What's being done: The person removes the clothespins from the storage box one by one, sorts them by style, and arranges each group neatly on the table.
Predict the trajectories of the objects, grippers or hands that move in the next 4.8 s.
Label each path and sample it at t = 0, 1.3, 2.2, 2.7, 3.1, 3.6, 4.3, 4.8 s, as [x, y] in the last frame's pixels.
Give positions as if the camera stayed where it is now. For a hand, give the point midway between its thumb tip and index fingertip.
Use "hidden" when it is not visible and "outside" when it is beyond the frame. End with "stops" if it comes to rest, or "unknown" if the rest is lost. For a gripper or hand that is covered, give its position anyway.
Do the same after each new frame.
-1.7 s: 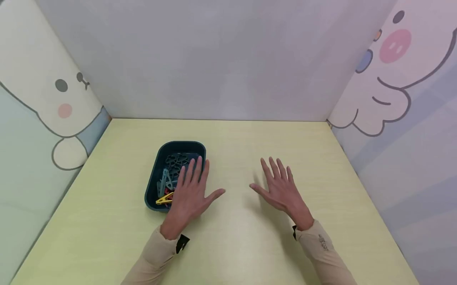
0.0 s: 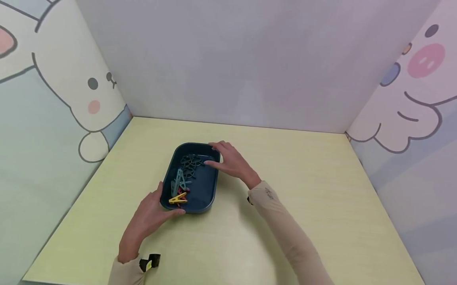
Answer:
right hand: [207, 154] [191, 158] [192, 160] [193, 162] [194, 167] stops

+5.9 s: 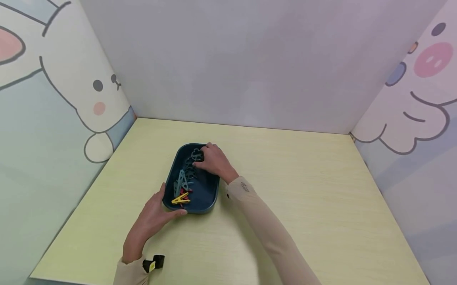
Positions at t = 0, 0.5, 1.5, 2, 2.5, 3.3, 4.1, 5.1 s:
dark green clover-shaped clip: [198, 155] [206, 149] [238, 156] [242, 159] [243, 161] [244, 162] hidden [244, 162]
right hand: [196, 158] [205, 152] [238, 160] [243, 167] [244, 169] [244, 170] [219, 151] [192, 160]

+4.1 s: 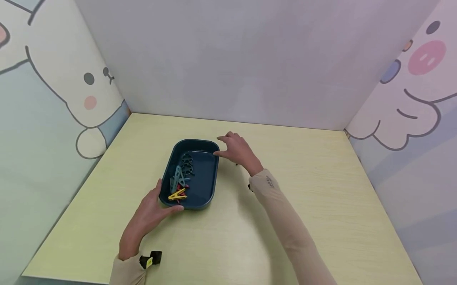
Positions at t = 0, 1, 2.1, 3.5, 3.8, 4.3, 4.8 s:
right hand: [215, 148] [188, 156] [186, 162] stops

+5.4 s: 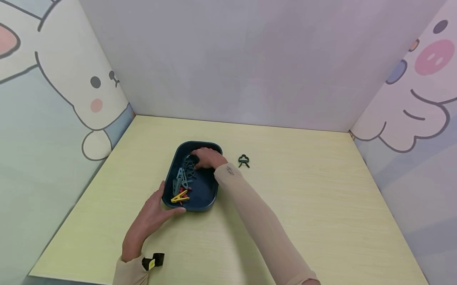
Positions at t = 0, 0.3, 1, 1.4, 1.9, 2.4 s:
dark green clover-shaped clip: [191, 161] [191, 161] [191, 159] [192, 157] [194, 152] [199, 147]
right hand: [190, 162] [191, 161] [191, 160] [191, 158] [193, 153] [199, 148]

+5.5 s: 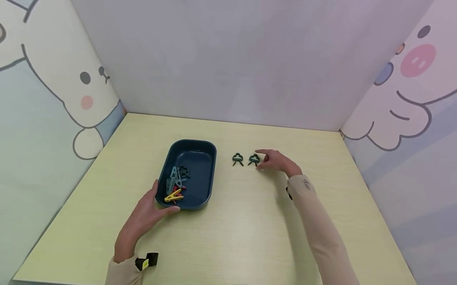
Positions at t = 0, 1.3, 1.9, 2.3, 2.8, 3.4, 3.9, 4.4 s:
right hand: [257, 160] [199, 155] [185, 163] [183, 167] [183, 169] stops

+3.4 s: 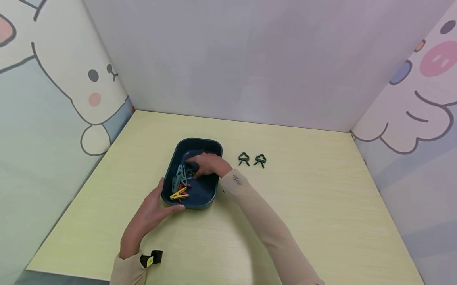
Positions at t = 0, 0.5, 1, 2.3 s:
dark green clover-shaped clip: [190, 170] [191, 170] [192, 169] [197, 161]
right hand: [187, 170] [188, 172] [189, 171] [195, 161]

